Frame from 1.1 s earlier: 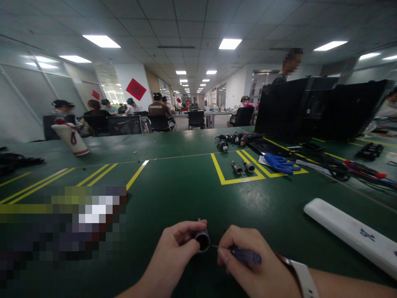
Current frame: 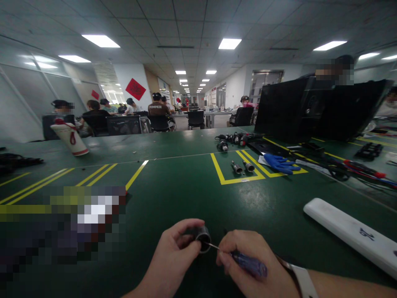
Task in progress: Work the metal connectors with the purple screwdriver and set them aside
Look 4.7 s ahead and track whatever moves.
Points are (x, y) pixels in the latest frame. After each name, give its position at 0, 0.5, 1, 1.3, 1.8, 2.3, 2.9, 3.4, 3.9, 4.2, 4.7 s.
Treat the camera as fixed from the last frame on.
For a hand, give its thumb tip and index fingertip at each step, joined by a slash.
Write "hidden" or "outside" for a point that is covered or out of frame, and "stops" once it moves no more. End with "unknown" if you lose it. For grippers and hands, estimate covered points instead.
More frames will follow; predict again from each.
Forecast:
purple screwdriver: (241, 260) (239, 266) (240, 276) (239, 276) (255, 215) (244, 215) (239, 212) (253, 226) (244, 256) (243, 264) (264, 171)
round metal connector: (202, 239) (203, 243) (203, 244) (204, 245) (196, 224) (202, 226) (202, 221) (207, 215) (208, 220) (208, 221) (204, 216)
left hand: (202, 244)/(207, 226) (204, 240)/(209, 231) (204, 243)/(210, 233) (204, 244)/(212, 233) (198, 226)/(201, 212) (204, 228)/(203, 213) (202, 222)/(204, 209) (211, 218)/(211, 204) (213, 220)/(210, 210) (213, 221)/(211, 212) (209, 217)/(209, 207)
right hand: (226, 255)/(223, 269) (225, 261)/(222, 273) (229, 266)/(225, 283) (227, 265)/(223, 282) (240, 211)/(248, 224) (232, 212)/(238, 222) (231, 207)/(236, 213) (236, 222)/(237, 233) (233, 247)/(229, 259) (231, 250)/(228, 265) (248, 170)/(249, 178)

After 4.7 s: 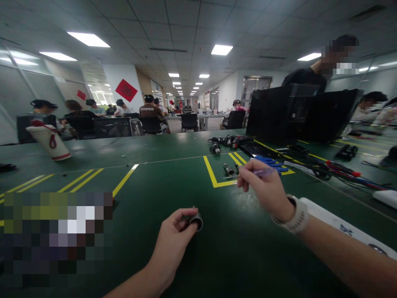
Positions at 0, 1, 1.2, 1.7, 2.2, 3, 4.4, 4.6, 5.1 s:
purple screwdriver: (253, 174) (245, 165) (245, 164) (239, 168) (221, 226) (216, 248) (216, 164) (219, 164) (228, 161)
round metal connector: (195, 222) (200, 219) (200, 220) (193, 215) (185, 215) (184, 220) hidden hidden (216, 170)
left hand: (201, 222)/(200, 212) (200, 222)/(202, 213) (202, 223)/(202, 210) (194, 218)/(195, 204) (192, 215)/(190, 202) (192, 216)/(194, 206) (197, 214)/(191, 199) stops

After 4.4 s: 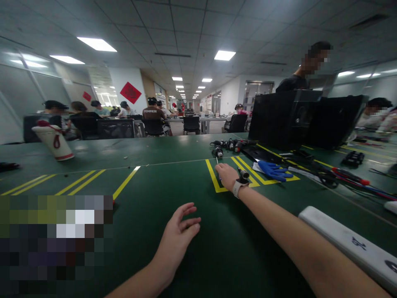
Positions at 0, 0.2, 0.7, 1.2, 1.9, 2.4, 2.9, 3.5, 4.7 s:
purple screwdriver: (220, 169) (222, 168) (232, 166) (222, 208) (216, 217) (229, 227) outside (235, 217) (232, 226)
round metal connector: hidden hidden hidden (216, 205) (203, 221) (197, 219) (189, 218) (189, 219) (194, 226)
left hand: (200, 222)/(194, 205) (201, 222)/(195, 206) (200, 224)/(196, 207) (206, 238)/(207, 213) (197, 238)/(212, 230) (193, 238)/(207, 232) (191, 220)/(191, 208) (193, 220)/(191, 207) (195, 229)/(195, 213)
right hand: (215, 175)/(214, 169) (218, 176)/(218, 170) (226, 176)/(226, 171) (223, 216)/(217, 202) (207, 236)/(207, 218) (221, 228)/(211, 227) outside (220, 211)/(219, 231) (217, 221)/(214, 236)

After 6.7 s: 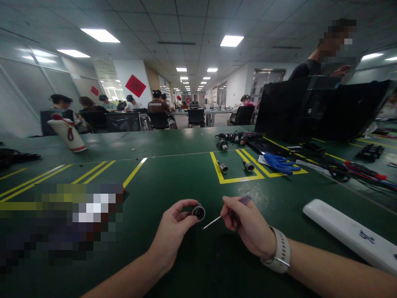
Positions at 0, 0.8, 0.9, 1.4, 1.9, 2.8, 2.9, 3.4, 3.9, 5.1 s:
purple screwdriver: (232, 209) (229, 239) (230, 242) (231, 241) (237, 232) (235, 223) (235, 218) (238, 238) (230, 257) (227, 265)
left hand: (199, 214)/(198, 202) (201, 215)/(204, 207) (201, 215)/(204, 207) (202, 217)/(206, 209) (203, 217)/(206, 209) (202, 216)/(204, 208) (200, 216)/(204, 205) (203, 216)/(203, 203) (206, 218)/(205, 206) (205, 218)/(206, 210)
right hand: (222, 196)/(222, 215) (215, 233)/(210, 241) (216, 236)/(209, 244) (217, 234)/(212, 244) (221, 224)/(223, 247) (214, 225)/(224, 248) (213, 218)/(222, 241) (223, 232)/(219, 243) (214, 246)/(211, 249) (211, 251)/(212, 257)

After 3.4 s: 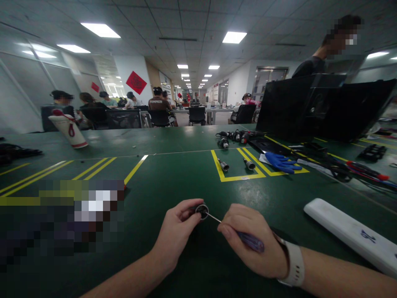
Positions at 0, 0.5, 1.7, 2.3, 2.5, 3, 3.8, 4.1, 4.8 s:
purple screwdriver: (239, 235) (232, 253) (228, 261) (234, 255) (232, 250) (241, 254) (239, 175) (239, 179) (240, 204)
round metal connector: (224, 166) (224, 166) (224, 166) (224, 166) (224, 166) (224, 166) (226, 167) (220, 170) (188, 204)
round metal connector: (202, 212) (202, 215) (202, 217) (206, 215) (206, 216) (206, 214) hidden hidden (244, 178)
left hand: (204, 214)/(204, 201) (207, 215)/(206, 204) (207, 215)/(207, 208) (207, 220)/(209, 204) (208, 221)/(210, 203) (207, 220)/(208, 202) (229, 168)/(234, 161) (221, 174)/(224, 170) (200, 206)/(193, 206)
right hand: (225, 229)/(220, 240) (215, 243)/(213, 246) (212, 248)/(213, 254) (219, 248)/(212, 251) (219, 242)/(214, 246) (223, 246)/(214, 245) (244, 178)/(233, 172) (244, 181)/(234, 171) (227, 197)/(224, 213)

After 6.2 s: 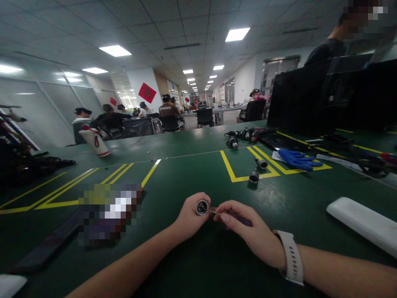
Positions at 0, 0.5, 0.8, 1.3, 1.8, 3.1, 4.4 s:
purple screwdriver: (234, 218) (236, 222) (234, 214) (236, 218) (235, 220) (238, 217) (240, 210)
round metal connector: (202, 207) (203, 209) (203, 209) (203, 208) (203, 207) (204, 211) (207, 215)
right hand: (220, 215)/(214, 216) (223, 220)/(217, 222) (224, 210)/(217, 217) (225, 215)/(220, 222) (224, 216)/(219, 223) (223, 215)/(222, 221) (225, 200)/(226, 216)

